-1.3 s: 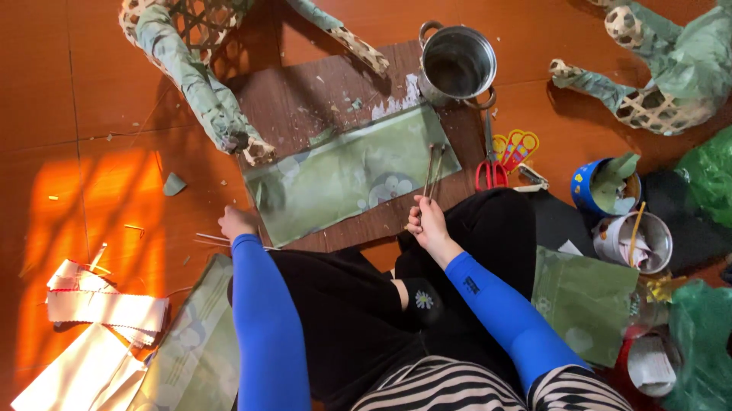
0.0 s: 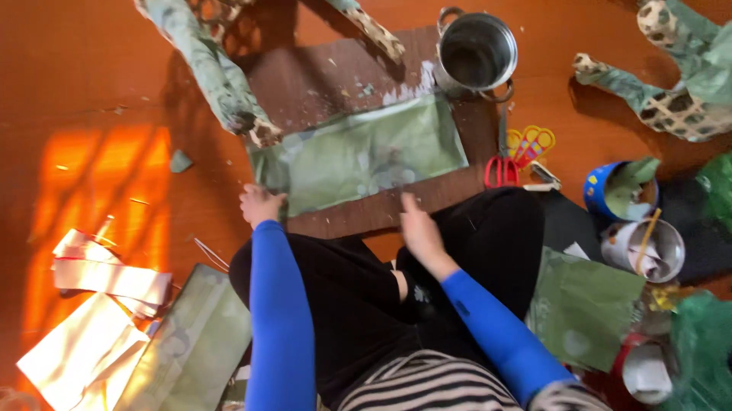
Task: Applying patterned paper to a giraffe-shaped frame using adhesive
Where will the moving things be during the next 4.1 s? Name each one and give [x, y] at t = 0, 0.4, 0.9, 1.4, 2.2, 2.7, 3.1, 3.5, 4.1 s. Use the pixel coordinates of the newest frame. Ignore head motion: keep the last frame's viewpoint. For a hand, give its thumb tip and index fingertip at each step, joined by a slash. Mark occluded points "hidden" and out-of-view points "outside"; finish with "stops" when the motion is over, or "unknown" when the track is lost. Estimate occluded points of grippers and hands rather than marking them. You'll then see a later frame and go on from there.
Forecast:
thin stick glue applicator: [397, 174] [392, 131] [438, 98] [481, 67] [376, 176] [280, 169] [305, 172] [329, 176] [357, 199]
left hand: [288, 192]/[252, 187] [287, 201]/[255, 195] [283, 198]/[266, 196] [283, 179]/[267, 181] [278, 197]/[268, 194] [268, 194]/[273, 195] [287, 196]/[278, 192] [282, 186]/[273, 192] [270, 181]/[264, 183]
right hand: [402, 214]/[402, 191] [408, 169]/[411, 148] [461, 185]/[452, 184] [488, 83]/[491, 85] [409, 197]/[403, 182] [324, 192]/[292, 175] [357, 232]/[346, 220] [356, 197]/[354, 190] [394, 205]/[392, 201]

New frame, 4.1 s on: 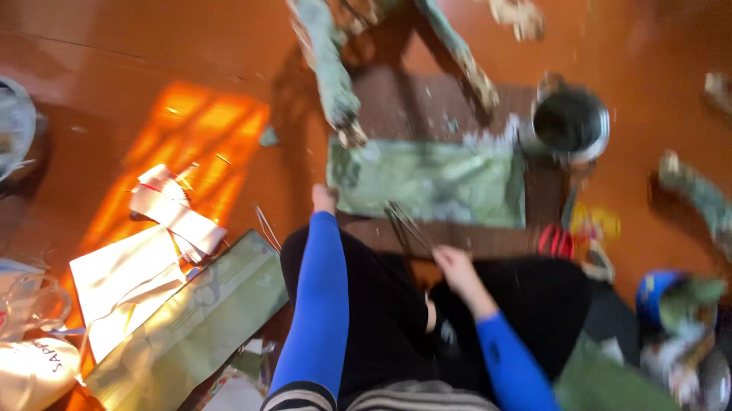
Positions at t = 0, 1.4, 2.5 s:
thin stick glue applicator: [409, 229] hidden [556, 141]
woven giraffe frame partly covered in green paper: [349, 25] [341, 60] [456, 96]
left hand: [338, 187]/[330, 187] [322, 159]/[326, 167] [413, 213]/[406, 198]
right hand: [442, 247]/[440, 243] [342, 156]/[348, 139] [440, 229]/[453, 213]

